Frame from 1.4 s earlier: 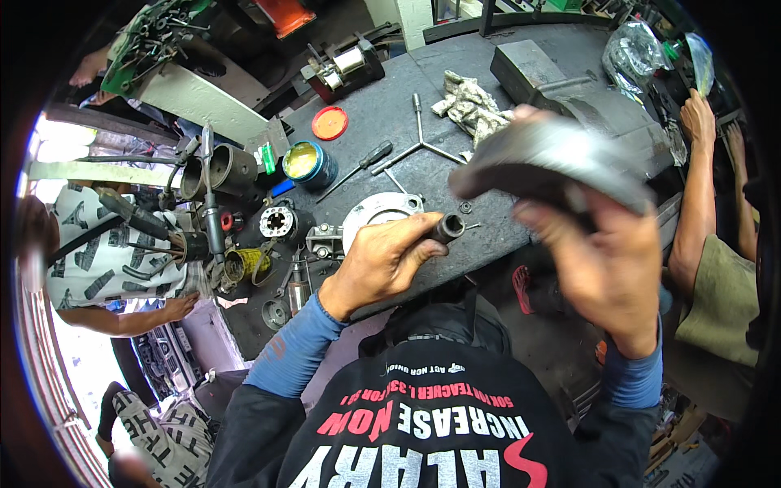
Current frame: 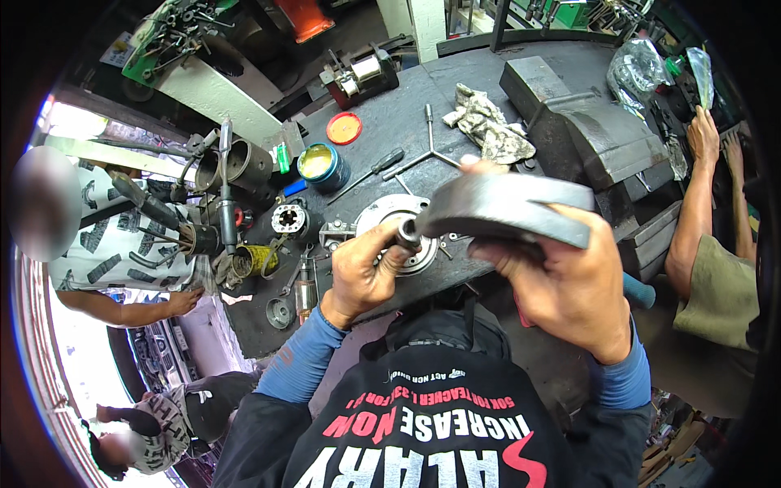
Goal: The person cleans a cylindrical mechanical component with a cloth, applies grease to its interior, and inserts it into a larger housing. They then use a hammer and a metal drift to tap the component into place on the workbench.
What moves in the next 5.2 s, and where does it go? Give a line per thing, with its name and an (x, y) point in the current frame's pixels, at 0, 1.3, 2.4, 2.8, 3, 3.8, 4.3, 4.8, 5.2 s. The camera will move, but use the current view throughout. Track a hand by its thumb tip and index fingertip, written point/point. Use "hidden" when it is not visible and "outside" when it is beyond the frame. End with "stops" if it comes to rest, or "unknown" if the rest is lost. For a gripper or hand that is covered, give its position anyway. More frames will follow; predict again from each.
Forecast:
claw hammer with blue handle: (512, 210) (563, 150) (492, 154) (488, 107) (465, 92) (415, 94) (447, 58) (470, 81) (470, 73)
dark metal drift with socket end: (408, 235) (458, 224) (393, 224) (374, 193) (379, 193) (392, 200) (359, 196) (385, 198) (404, 197)
left hand: (410, 244)/(408, 224) (451, 237)/(454, 224) (395, 233)/(396, 216) (376, 198)/(383, 182) (384, 197)/(390, 183) (392, 206)/(394, 192) (356, 196)/(372, 184) (389, 201)/(396, 185) (405, 209)/(410, 190)
right hand: (485, 247)/(490, 206) (529, 207)/(543, 173) (466, 205)/(468, 162) (474, 145)/(480, 114) (450, 124)/(458, 102) (418, 107)/(431, 114) (441, 79)/(451, 97) (464, 103)/(473, 116) (460, 99)/(469, 111)

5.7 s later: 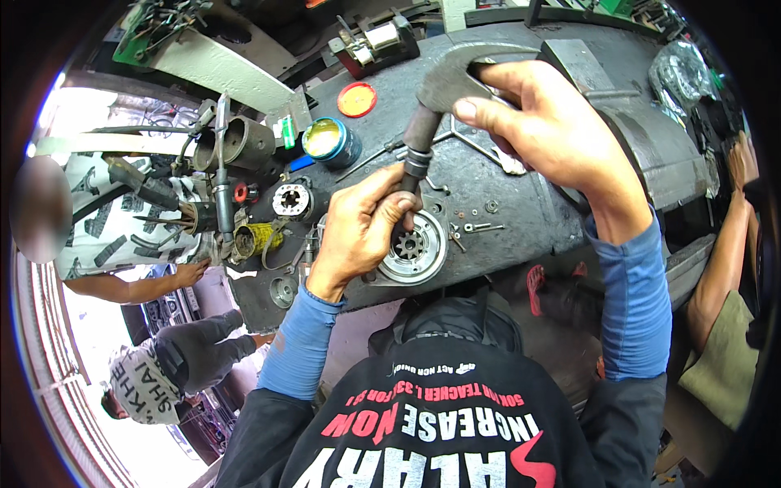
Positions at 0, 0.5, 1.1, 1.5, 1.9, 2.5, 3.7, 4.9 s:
claw hammer with blue handle: (451, 79) (495, 69) (498, 76) (523, 60) (487, 86) (501, 96) (589, 225) (611, 237)
dark metal drift with socket end: (411, 181) (403, 175) (432, 181) (432, 185) (429, 184) (437, 183) (508, 291) (505, 253)
left hand: (413, 192)/(418, 173) (401, 179)/(414, 161) (423, 192)/(438, 179) (422, 197)/(432, 181) (426, 196)/(432, 180) (422, 199)/(431, 185) (484, 305)/(506, 275) (474, 275)/(498, 236)
right hand: (450, 99)/(452, 89) (486, 94)/(483, 97) (500, 98)/(505, 108) (505, 103)/(505, 109) (486, 110)/(487, 110) (503, 107)/(507, 114) (577, 235)/(574, 246) (589, 258)/(584, 256)

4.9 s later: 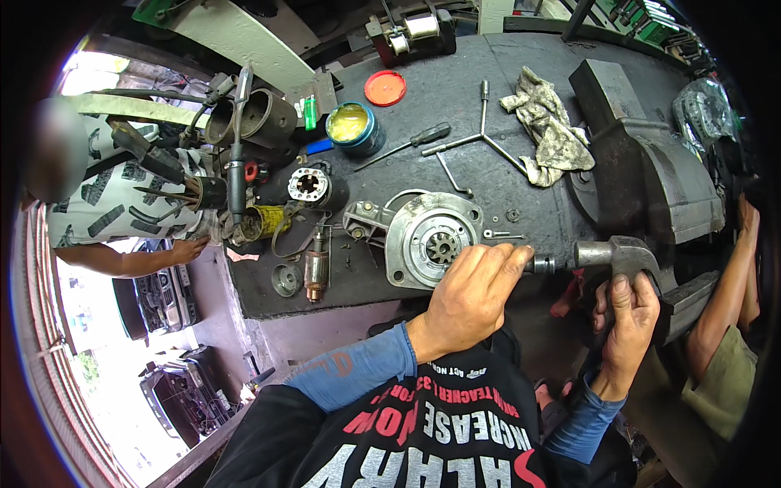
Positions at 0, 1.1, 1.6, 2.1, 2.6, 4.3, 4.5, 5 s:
claw hammer with blue handle: (630, 259) (631, 262) (620, 263) (617, 270) (596, 277) (619, 289) (600, 285) (625, 291)
dark metal drift with socket end: (530, 264) (524, 270) (520, 268) (517, 272) (512, 274) (517, 280) (513, 277) (513, 284)
left hand: (496, 283)/(526, 246) (492, 280)/(522, 250) (489, 281)/(519, 253) (486, 286)/(515, 257) (486, 285)/(515, 260) (488, 291)/(513, 260) (487, 290)/(513, 262) (486, 294)/(510, 267)
right hand: (608, 277)/(602, 274) (611, 278)/(605, 280) (600, 279)/(595, 282) (601, 286)/(596, 284) (583, 293)/(581, 293) (605, 306)/(603, 290) (583, 305)/(586, 294) (608, 307)/(604, 299)

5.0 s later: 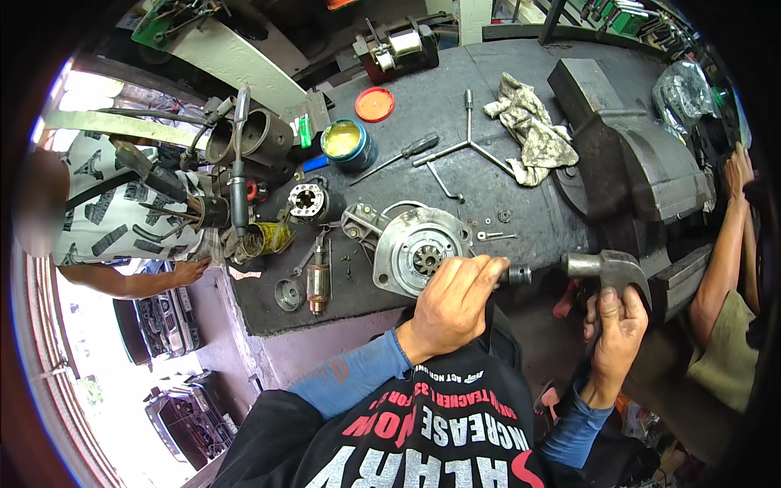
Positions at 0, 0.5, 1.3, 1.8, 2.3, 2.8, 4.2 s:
claw hammer with blue handle: (619, 271) (582, 282) (596, 287) (605, 277) (582, 199) (473, 49) (499, 141)
dark metal drift with socket end: (506, 274) (496, 279) (503, 304) (416, 201) (427, 204) (440, 210) (396, 198)
left hand: (482, 288)/(502, 258) (467, 290)/(493, 259) (480, 317)/(498, 284) (428, 215)/(421, 190) (438, 232)/(433, 205) (440, 237)/(446, 211) (404, 202)/(401, 180)
right hand: (603, 288)/(599, 282) (570, 302)/(575, 285) (580, 301)/(578, 297) (589, 290)/(586, 292) (561, 232)/(567, 216) (493, 101)/(503, 64) (517, 166)/(504, 140)

